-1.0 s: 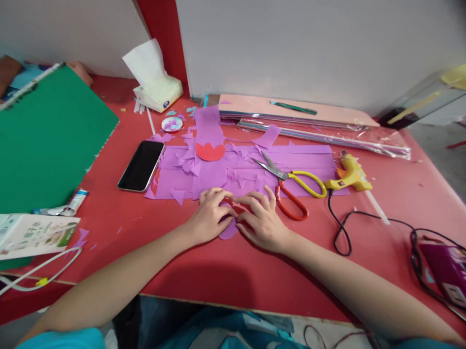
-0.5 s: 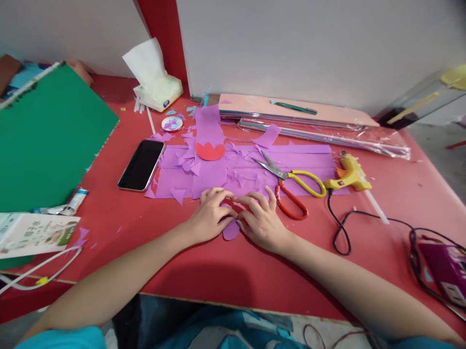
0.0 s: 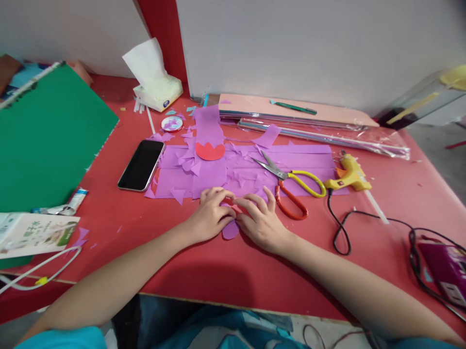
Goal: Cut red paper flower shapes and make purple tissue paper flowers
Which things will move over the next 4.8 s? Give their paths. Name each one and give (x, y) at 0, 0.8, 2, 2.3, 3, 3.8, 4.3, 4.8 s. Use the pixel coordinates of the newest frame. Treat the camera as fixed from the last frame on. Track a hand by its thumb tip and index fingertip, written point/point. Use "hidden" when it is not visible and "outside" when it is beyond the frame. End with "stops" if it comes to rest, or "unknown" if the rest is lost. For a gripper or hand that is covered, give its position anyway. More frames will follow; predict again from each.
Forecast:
purple tissue paper petal piece: (230, 228) (234, 205) (230, 227) (230, 228) (230, 227) (229, 226) (238, 200) (236, 203)
left hand: (234, 216)/(233, 218) (224, 196)/(222, 205) (233, 218)/(236, 218) (234, 218)/(234, 220) (230, 218)/(235, 220) (229, 217)/(232, 220) (227, 200)/(219, 193) (227, 203)/(224, 207)
right hand: (239, 216)/(237, 216) (248, 207)/(247, 210) (240, 217)/(239, 218) (242, 220)/(240, 217) (240, 222)/(238, 221) (239, 218)/(238, 216) (250, 205)/(250, 207) (252, 207)/(250, 208)

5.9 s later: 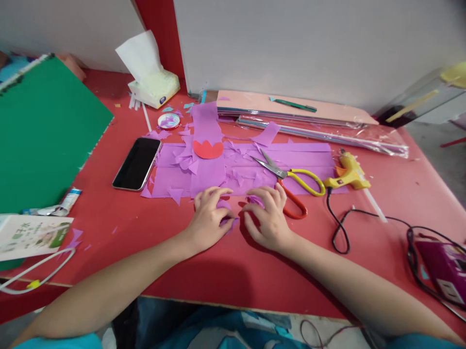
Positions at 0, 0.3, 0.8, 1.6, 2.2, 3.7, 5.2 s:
purple tissue paper petal piece: (226, 214) (226, 214) (227, 216) (228, 218) (231, 216) (234, 212) (237, 210)
left hand: (233, 216)/(234, 219) (232, 217)/(233, 220) (233, 217)/(235, 219) (236, 222)/(234, 223) (238, 226)/(236, 227) (232, 216)/(231, 226) (231, 218)/(231, 225)
right hand: (247, 211)/(243, 211) (260, 201)/(253, 199) (240, 220)/(240, 219) (240, 222)/(238, 224) (237, 222)/(241, 223) (281, 187)/(270, 190) (256, 204)/(251, 209)

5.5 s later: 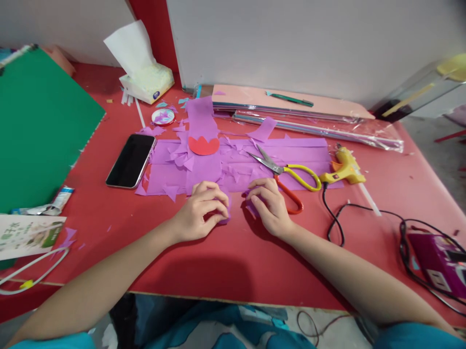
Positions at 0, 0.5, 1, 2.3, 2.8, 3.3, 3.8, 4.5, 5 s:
purple tissue paper petal piece: (226, 210) (224, 218) (222, 222) (224, 221) (224, 227) (225, 225) (221, 218) (222, 221) (225, 223)
left hand: (225, 213)/(226, 219) (224, 207)/(225, 208) (229, 210)/(215, 202) (232, 208)/(230, 203) (234, 220)/(231, 211) (232, 212)/(230, 213) (221, 207)/(225, 202) (226, 214)/(227, 214) (227, 211)/(232, 209)
right hand: (254, 196)/(248, 202) (252, 196)/(246, 202) (247, 205)/(242, 205) (240, 211)/(237, 212) (237, 214)/(234, 214) (238, 215)/(236, 215) (238, 214)/(239, 209) (234, 215)/(234, 214) (238, 216)/(236, 216)

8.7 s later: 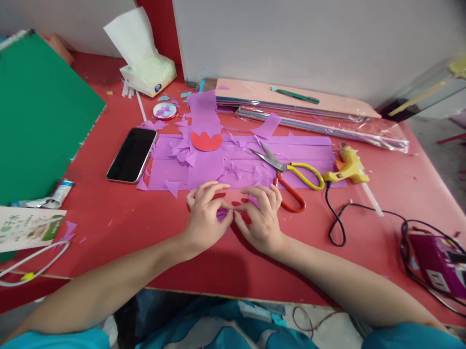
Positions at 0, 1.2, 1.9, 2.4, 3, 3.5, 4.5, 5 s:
purple tissue paper petal piece: (221, 213) (221, 216) (224, 214) (227, 208) (230, 220) (224, 212) (220, 206) (219, 205)
left hand: (229, 207)/(229, 212) (224, 198)/(226, 202) (229, 204)/(231, 210) (228, 201)/(232, 198) (241, 216)/(238, 213) (237, 210)/(234, 213) (231, 205)/(230, 204) (232, 203)/(230, 202)
right hand: (236, 209)/(237, 211) (236, 215)/(227, 207) (238, 206)/(237, 206) (242, 205)/(241, 206) (246, 207)/(242, 212) (242, 207)/(240, 210) (279, 183)/(277, 179) (332, 167)/(341, 175)

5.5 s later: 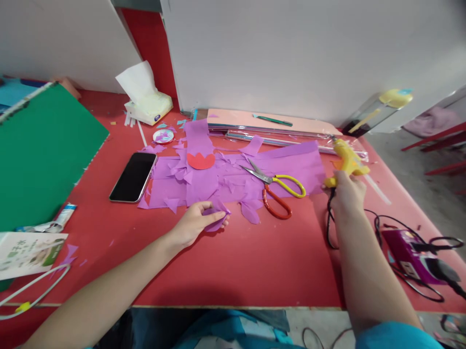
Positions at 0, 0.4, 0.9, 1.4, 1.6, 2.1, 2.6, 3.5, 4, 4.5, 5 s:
yellow hot glue gun: (322, 169) (318, 164) (278, 200) (276, 204) (275, 204) (274, 202) (274, 203) (279, 197) (330, 166) (315, 176) (312, 176)
purple tissue paper petal piece: (216, 216) (215, 213) (213, 211) (215, 211) (214, 210) (213, 209) (213, 210) (212, 206) (213, 208) stops
left hand: (227, 212)/(226, 212) (224, 209)/(224, 209) (222, 209)/(221, 208) (224, 211)/(223, 209) (223, 211)/(221, 210) (222, 209)/(221, 207) (222, 209)/(220, 208) (220, 206)/(218, 205) (221, 206)/(219, 205) (221, 207)/(220, 207) (224, 210)/(221, 211)

